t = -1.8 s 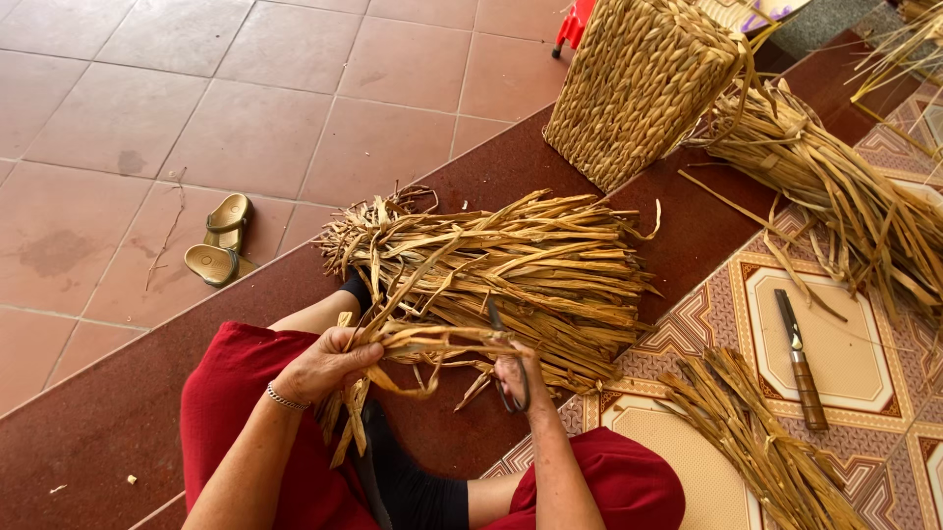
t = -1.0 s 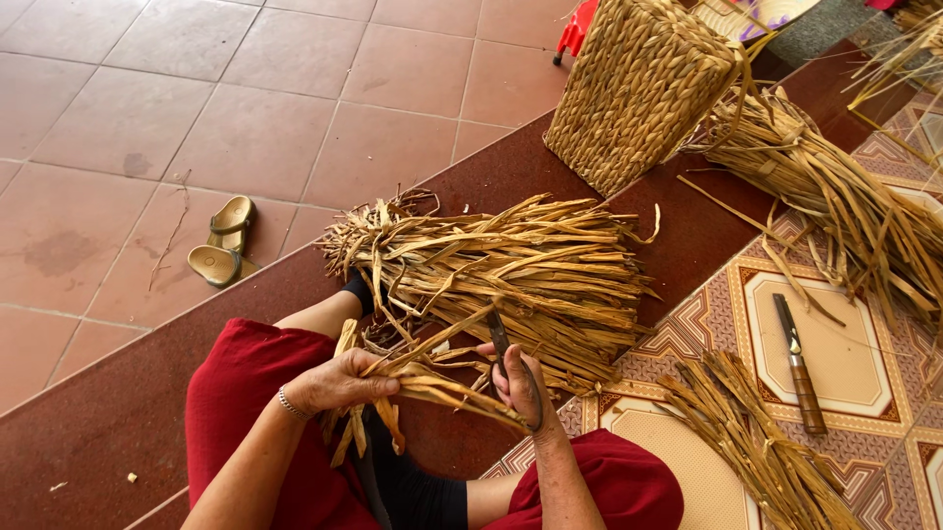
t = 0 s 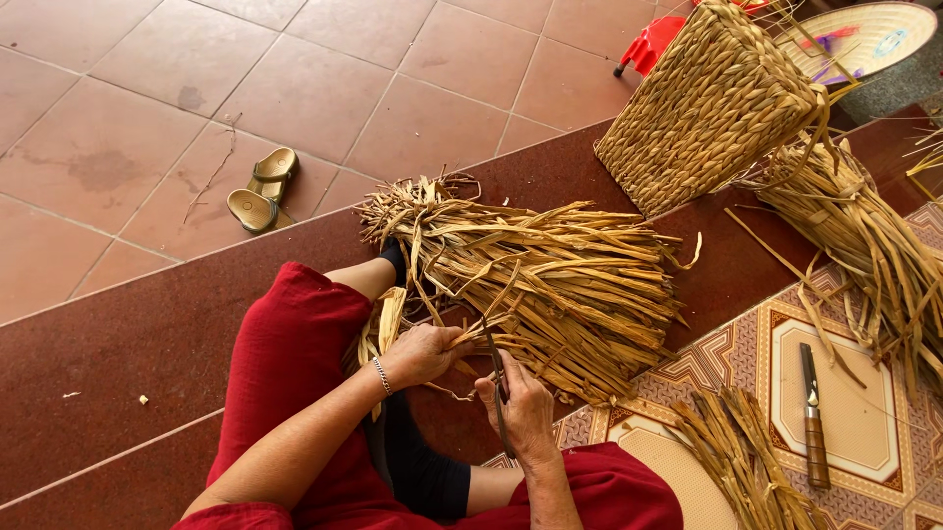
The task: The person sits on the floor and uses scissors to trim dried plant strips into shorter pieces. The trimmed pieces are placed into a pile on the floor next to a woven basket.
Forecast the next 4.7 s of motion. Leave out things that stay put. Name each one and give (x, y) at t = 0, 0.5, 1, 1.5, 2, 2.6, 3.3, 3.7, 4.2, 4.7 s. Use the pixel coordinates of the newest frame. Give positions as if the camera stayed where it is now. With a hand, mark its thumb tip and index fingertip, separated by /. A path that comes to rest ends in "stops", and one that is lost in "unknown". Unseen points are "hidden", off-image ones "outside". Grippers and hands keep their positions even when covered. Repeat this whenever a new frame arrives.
dark metal scissors: (498, 383) (554, 371) (515, 387) (524, 389) (533, 391) (533, 391) (533, 391) (525, 381) (643, 410) (603, 402)
handful of dried plant strips: (430, 342) (427, 327) (420, 309) (541, 355) (832, 475) outside outside stops
handful of long dried plant strips: hidden hidden hidden hidden hidden hidden hidden (449, 302) (475, 334) (465, 340)
left hand: (472, 346)/(457, 349) (460, 326)/(457, 326) (458, 300)/(468, 287) (560, 363)/(574, 331) (603, 402)/(630, 346) (567, 403)/(579, 376) (524, 332)/(527, 319) (483, 351)/(481, 335) (499, 347)/(494, 341) (476, 368)/(462, 362)
right hand: (475, 378)/(497, 347) (545, 360)/(535, 365) (507, 401)/(532, 376) (493, 378)/(512, 358) (832, 494)/(822, 483) outside (650, 456)/(656, 455) (527, 407)/(540, 390) (630, 406)/(635, 383) (596, 386)/(592, 368)

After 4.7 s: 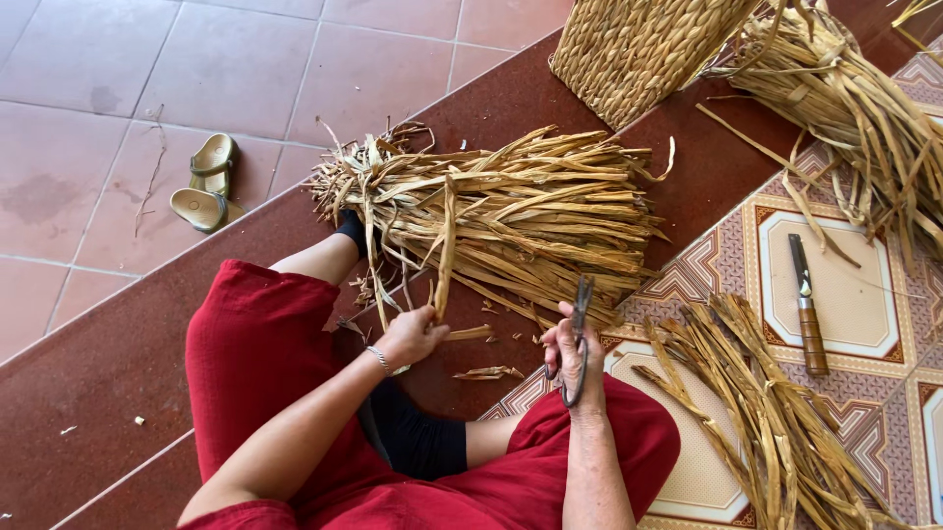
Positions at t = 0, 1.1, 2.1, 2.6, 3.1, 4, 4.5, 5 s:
dark metal scissors: (575, 339) (526, 342) (498, 366) (502, 364) (547, 354) (514, 371) (513, 370) (547, 361)
left hand: (446, 328)/(433, 324) (492, 290)/(491, 275) (482, 314)/(481, 319) (484, 320)/(485, 326) (471, 327)/(472, 320) (499, 317)/(500, 324) (500, 327)/(500, 333) (492, 311)/(493, 316)
right hand: (563, 325)/(561, 306) (519, 328)/(515, 306) (487, 352)/(487, 337) (494, 350)/(487, 349) (561, 328)/(531, 330) (508, 349)/(504, 337) (508, 354)/(506, 339) (556, 339)/(520, 343)

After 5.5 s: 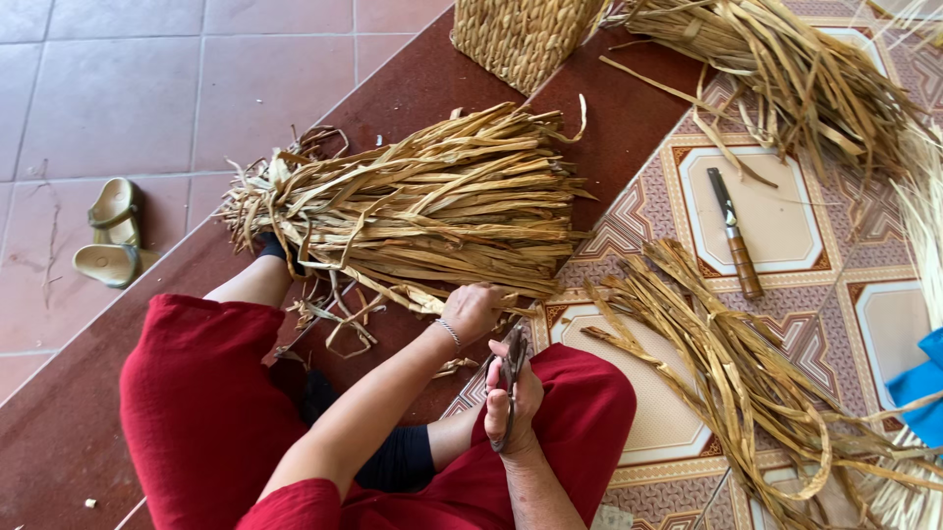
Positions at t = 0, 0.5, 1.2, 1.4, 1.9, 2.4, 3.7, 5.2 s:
dark metal scissors: (510, 383) (510, 364) (478, 368) (476, 368) (478, 361) (509, 353) (583, 356) (520, 348)
handful of long dried plant strips: (420, 299) (387, 310) (377, 328) (377, 327) (374, 329) (382, 275) (429, 314) (377, 312)
left hand: (498, 306)/(504, 297) (456, 298)/(453, 275) (462, 313)/(463, 317) (461, 314)/(456, 319) (462, 327)/(452, 334) (450, 258)/(438, 245) (493, 351)/(498, 349) (455, 292)/(454, 295)
right hand: (497, 392)/(493, 343) (505, 346)/(493, 325) (471, 347)/(468, 325) (468, 348)/(467, 332) (475, 342)/(468, 342) (532, 328)/(490, 326) (629, 354)/(584, 321) (543, 334)/(505, 319)

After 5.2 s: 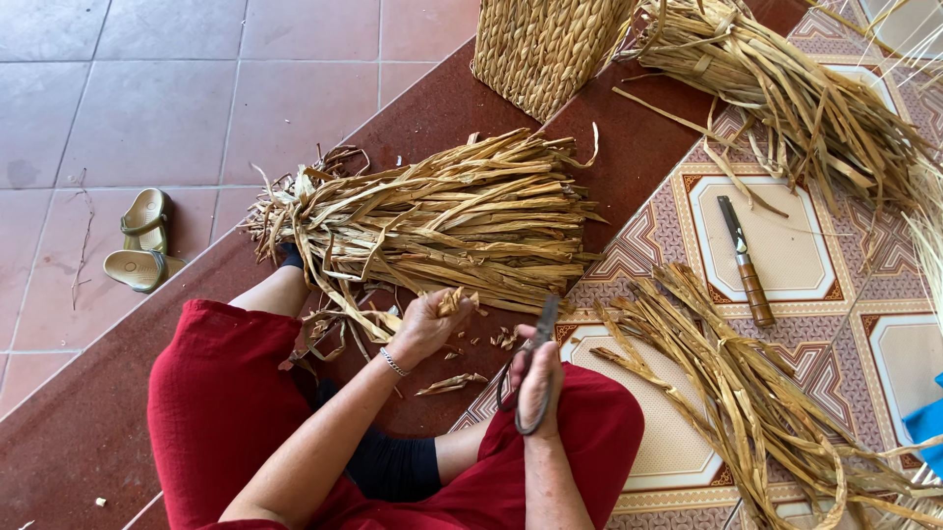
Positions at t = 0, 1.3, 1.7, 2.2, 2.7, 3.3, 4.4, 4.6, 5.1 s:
dark metal scissors: (533, 361) (522, 363) (509, 370) (501, 368) (504, 367) (599, 376) (535, 360) (530, 363) (519, 366)
handful of long dried plant strips: (395, 321) (412, 315) (407, 322) (404, 321) (400, 323) (453, 299) (410, 321) (406, 327) (403, 330)
left hand: (471, 304)/(469, 307) (499, 309)/(500, 309) (494, 321)/(491, 326) (485, 316)/(484, 321) (483, 318)/(484, 323) (527, 306)/(529, 302) (494, 317)/(489, 322) (491, 329)/(485, 332) (491, 332)/(484, 332)
right hand: (556, 348)/(519, 332) (521, 343)/(507, 329) (506, 348)/(500, 333) (496, 350)/(491, 345) (507, 346)/(490, 345) (645, 379)/(596, 341) (533, 338)/(519, 328) (525, 340)/(511, 328) (517, 344)/(506, 336)

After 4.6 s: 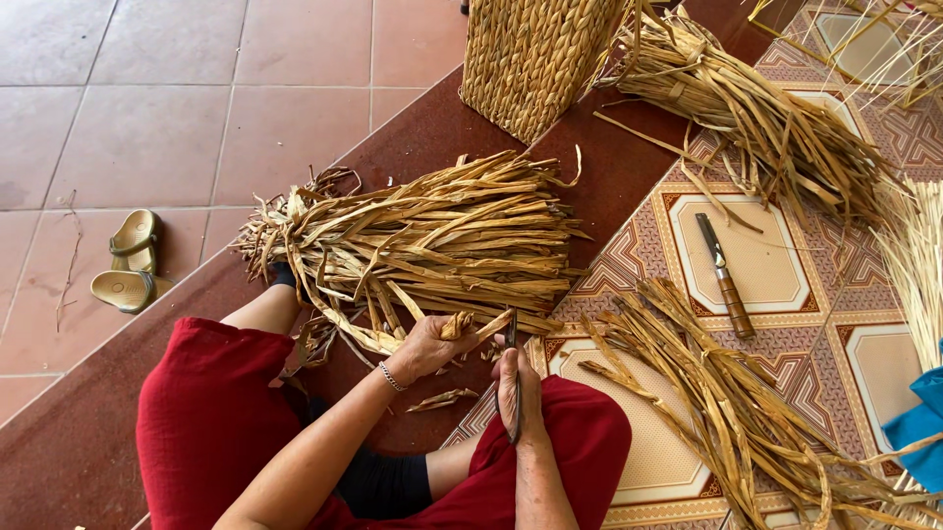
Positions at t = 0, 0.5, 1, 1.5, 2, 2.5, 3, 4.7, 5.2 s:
dark metal scissors: (514, 372) (504, 376) (494, 379) (533, 373) (590, 371) (528, 367) (514, 373) (427, 362) (427, 362)
handful of long dried plant strips: (392, 339) (389, 341) (395, 339) (395, 335) (432, 317) (397, 328) (396, 334) (398, 350) (509, 346)
left hand: (476, 339)/(471, 343) (477, 342)/(469, 343) (482, 333)/(479, 341) (483, 323)/(481, 327) (502, 317)/(505, 310) (482, 329)/(480, 327) (489, 336)/(477, 338) (423, 396)/(435, 351) (506, 458)/(516, 402)
right hand: (509, 349)/(496, 338) (502, 353)/(491, 347) (491, 357)/(485, 345) (551, 363)/(512, 350) (618, 374)/(572, 345) (525, 346)/(505, 335) (510, 348)/(501, 342) (455, 377)/(474, 344) (593, 375)/(577, 365)

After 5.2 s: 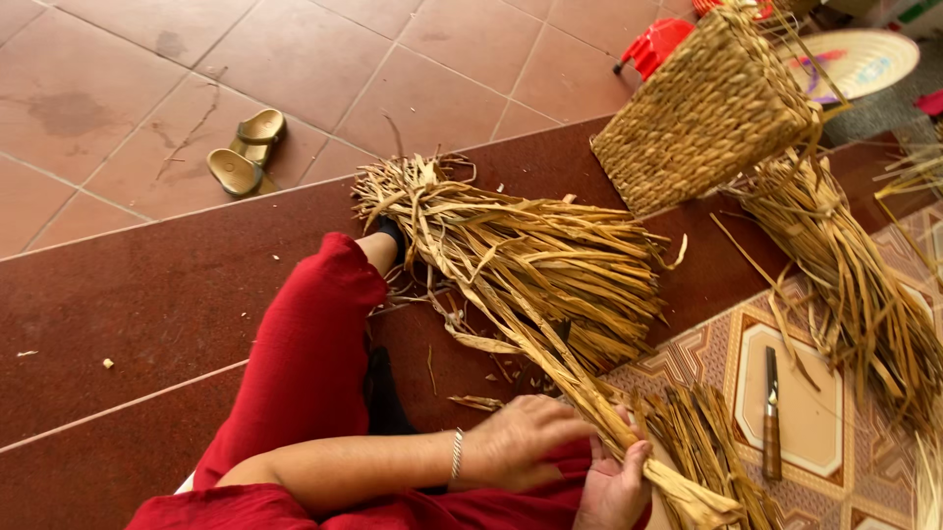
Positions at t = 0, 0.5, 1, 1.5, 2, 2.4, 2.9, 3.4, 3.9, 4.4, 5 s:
dark metal scissors: (557, 361) (557, 361) (557, 361) (557, 361) (557, 361) (557, 361) (544, 360) (537, 337) (528, 311) (613, 327) (616, 335)
handful of long dried plant strips: (572, 380) (529, 399) (520, 399) (542, 442) (604, 377) (542, 283) (470, 266) (468, 263) (474, 265) (476, 276) (475, 279)
left hand: (555, 479)/(589, 434) (512, 339)/(521, 357) (530, 360)/(523, 344) (509, 387)/(535, 428) (647, 312)/(642, 309) (594, 291)/(597, 283) (495, 256)/(507, 251) (494, 265)/(500, 243) (496, 273)/(507, 250) (491, 289)/(491, 286) (487, 291)/(490, 283)
right hand: (645, 441)/(630, 426) outside/(634, 520) outside/(635, 510) outside/(622, 505) (590, 490)/(596, 459) (445, 426)/(425, 402) (528, 385)/(546, 371) (530, 351)/(520, 318) (512, 330)/(495, 310) (599, 337)/(578, 303) (587, 347)/(578, 320)

